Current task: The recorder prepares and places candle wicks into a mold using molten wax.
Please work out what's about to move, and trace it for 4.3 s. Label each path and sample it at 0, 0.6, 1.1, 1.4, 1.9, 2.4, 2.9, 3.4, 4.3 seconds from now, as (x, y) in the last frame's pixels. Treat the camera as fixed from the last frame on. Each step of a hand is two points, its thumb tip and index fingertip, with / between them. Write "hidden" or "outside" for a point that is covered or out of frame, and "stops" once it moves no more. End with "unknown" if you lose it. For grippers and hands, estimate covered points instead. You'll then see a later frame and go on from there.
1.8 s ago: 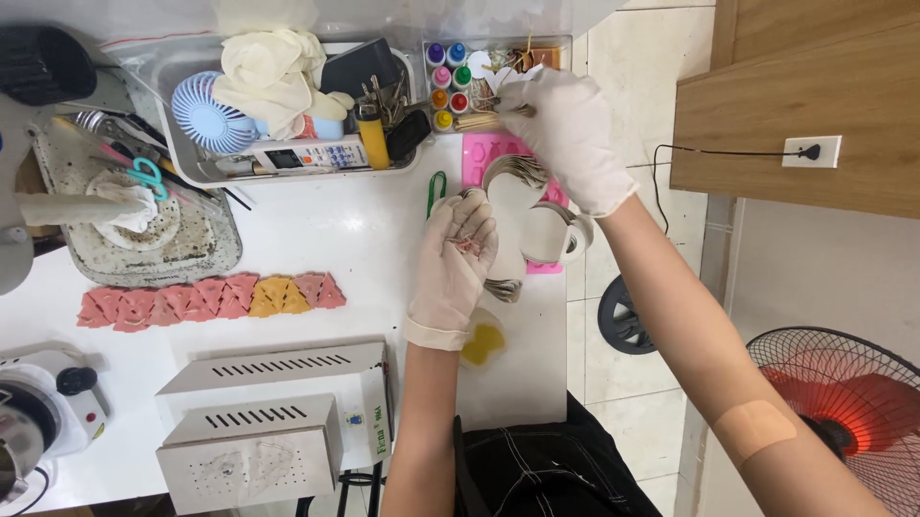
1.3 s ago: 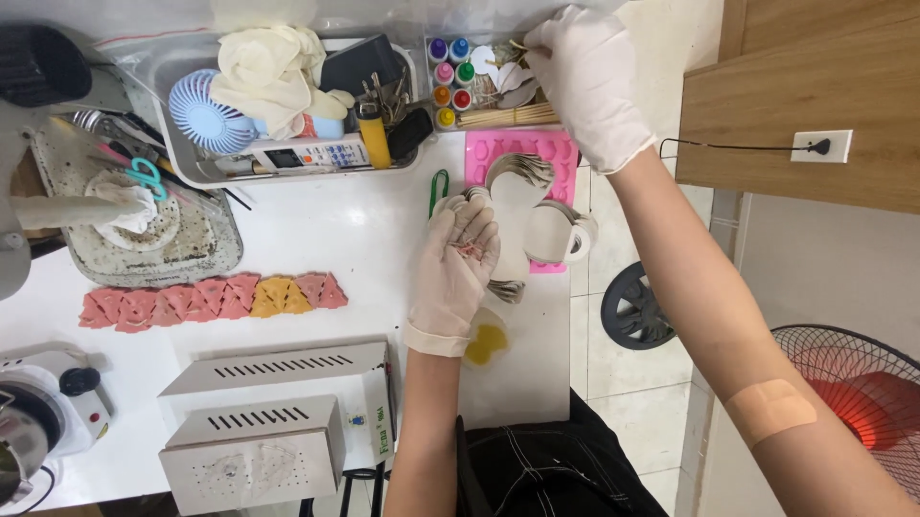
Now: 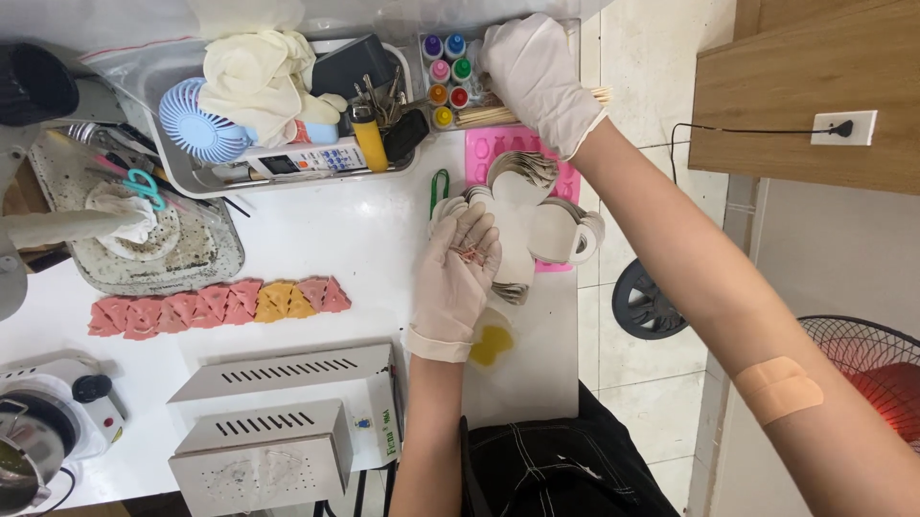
bunch of short candle wicks: (470, 256) (467, 253) (470, 269) (476, 375) (332, 420) (191, 464) (53, 508) outside outside
left hand: (447, 218)/(457, 204) (451, 214)/(464, 203) (444, 222)/(481, 202) (448, 296)/(488, 284) (302, 441)/(333, 431) (102, 403)/(139, 367) (75, 432)/(165, 373) (90, 419)/(164, 371) (164, 446)/(150, 404)
right hand: (493, 60)/(498, 57) (497, 47)/(522, 48) (499, 249)/(510, 238) (517, 368)/(515, 351) (554, 429)/(537, 422) (459, 440)/(449, 432) (308, 493)/(313, 473) (226, 475)/(217, 416) (197, 454)/(185, 441)

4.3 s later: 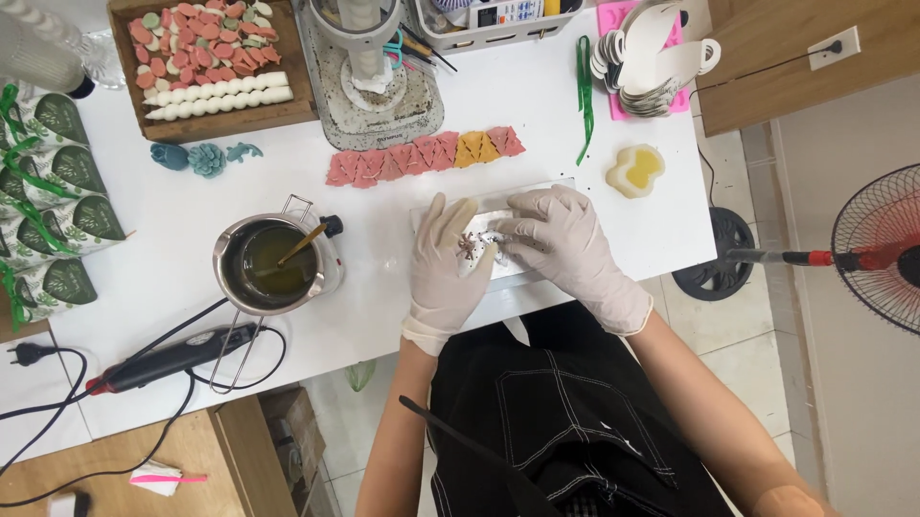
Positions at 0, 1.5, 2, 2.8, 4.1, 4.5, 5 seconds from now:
left hand: (482, 243)/(471, 205) (531, 254)/(513, 245) (531, 259)/(522, 244) (519, 271)/(510, 250) (450, 252)/(427, 226) (340, 242)/(335, 201) (374, 355)/(371, 326)
right hand: (505, 251)/(503, 232) (537, 252)/(542, 239) (540, 265)/(538, 241) (534, 263)/(532, 244) (530, 244)/(534, 218) (448, 383)/(446, 361) (460, 364)/(426, 299)

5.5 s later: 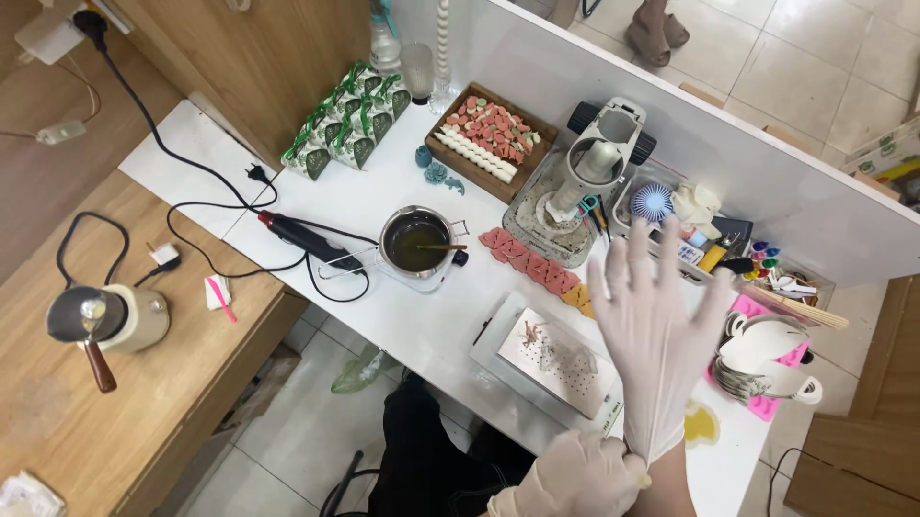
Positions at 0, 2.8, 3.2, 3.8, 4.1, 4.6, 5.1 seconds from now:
left hand: (633, 474)/(614, 471) (408, 247)/(415, 214) (441, 311)/(439, 283) (433, 340)/(424, 313) (427, 349)/(421, 317) (358, 401)/(361, 372) (426, 368)/(427, 341)

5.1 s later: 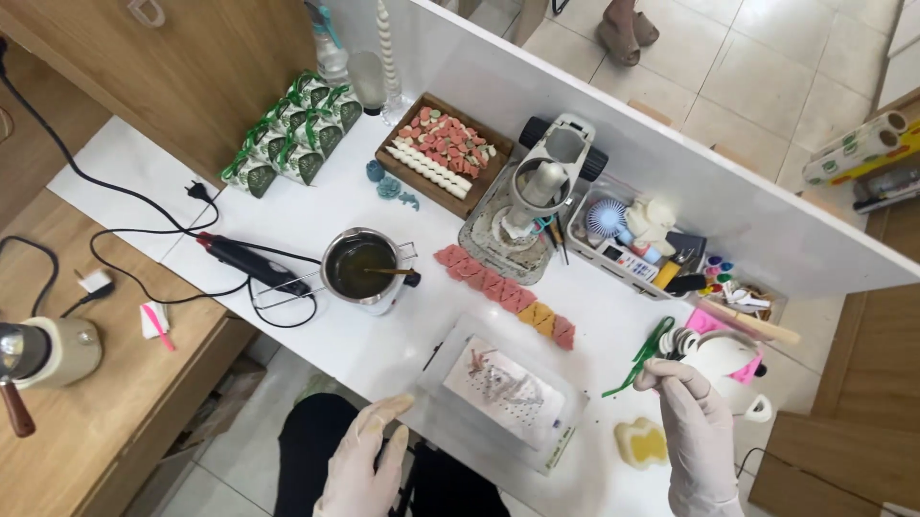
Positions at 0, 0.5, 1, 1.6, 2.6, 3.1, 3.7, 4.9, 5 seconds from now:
steel wax melting pot: (361, 267) (361, 267) (361, 267) (361, 267) (361, 267) (361, 267) (361, 267) (392, 326) (408, 342)
long gold spoon: (388, 270) (388, 270) (388, 270) (388, 270) (388, 270) (388, 270) (388, 270) (423, 316) (436, 335)
left hand: (403, 429)/(405, 399) (423, 386)/(420, 359) (340, 408)/(329, 374) (334, 410)/(324, 373) (346, 417)/(343, 382) (443, 375)/(447, 349) (343, 327)/(322, 278) (360, 384)/(350, 405) (371, 408)/(359, 426)
right hand: (666, 383)/(650, 370) (562, 333)/(540, 321) (409, 274)/(426, 257) (435, 269)/(447, 261) (555, 206)/(573, 177) (541, 217)/(555, 199) (543, 221)/(554, 199) (465, 413)/(505, 373) (470, 382)/(514, 346)

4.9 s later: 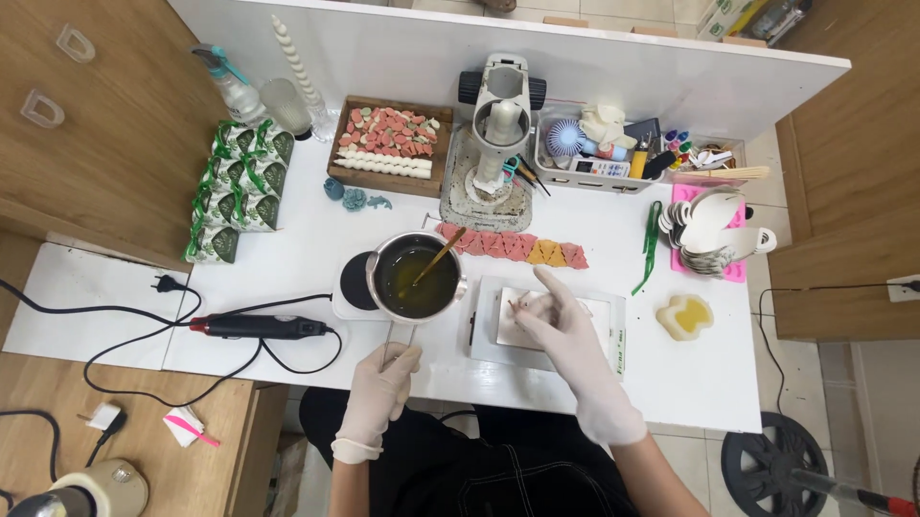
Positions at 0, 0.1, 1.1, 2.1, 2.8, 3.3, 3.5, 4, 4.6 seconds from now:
steel wax melting pot: (417, 277) (441, 283) (522, 294) (522, 287) (515, 287) (507, 288) (507, 288) (509, 289) (513, 292)
long gold spoon: (440, 254) (463, 264) (576, 298) (567, 298) (581, 300) (591, 305) (592, 305) (591, 308) (601, 309)
left hand: (414, 345)/(414, 367) (435, 358)/(433, 379) (513, 379)/(511, 388) (512, 375)/(507, 384) stops
right hand: (520, 320)/(536, 271) (511, 291)/(532, 243) (630, 279)/(607, 289) (622, 276)/(599, 289) (639, 278)/(615, 293) (650, 283)/(626, 297) (650, 285)/(626, 301) (646, 296)/(626, 306) (662, 297)/(639, 307)

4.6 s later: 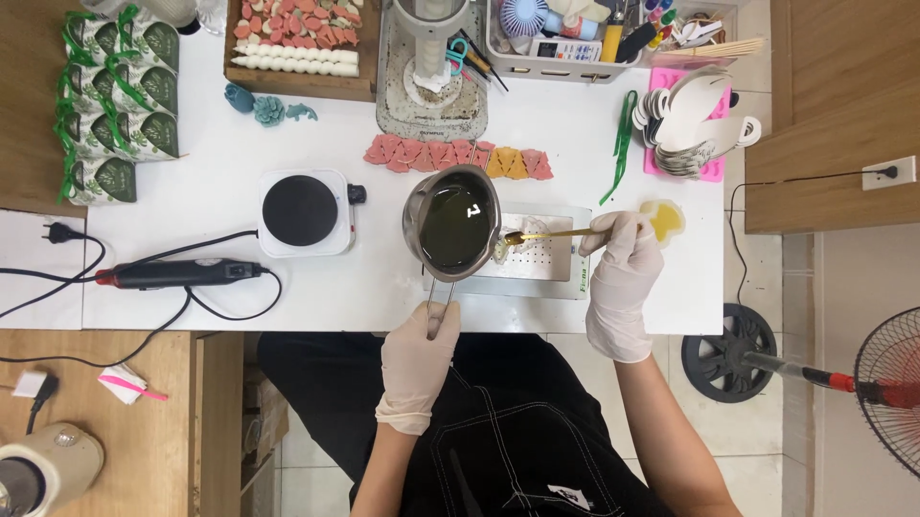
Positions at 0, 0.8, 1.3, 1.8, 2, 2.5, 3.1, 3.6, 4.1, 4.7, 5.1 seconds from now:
long gold spoon: (558, 234) (522, 225) (522, 226) (537, 231) (542, 234) (543, 236) (546, 242) (518, 232) (511, 237) (537, 231) (543, 234)
right hand: (626, 218)/(600, 229) (566, 206)/(543, 219) (584, 201)/(558, 219) (602, 205)/(575, 222) (607, 209)/(581, 228) (606, 216)/(581, 232) (598, 231)/(579, 242) (589, 211)/(567, 222) (570, 209)/(548, 226) (599, 207)/(574, 223) (606, 210)/(581, 228)

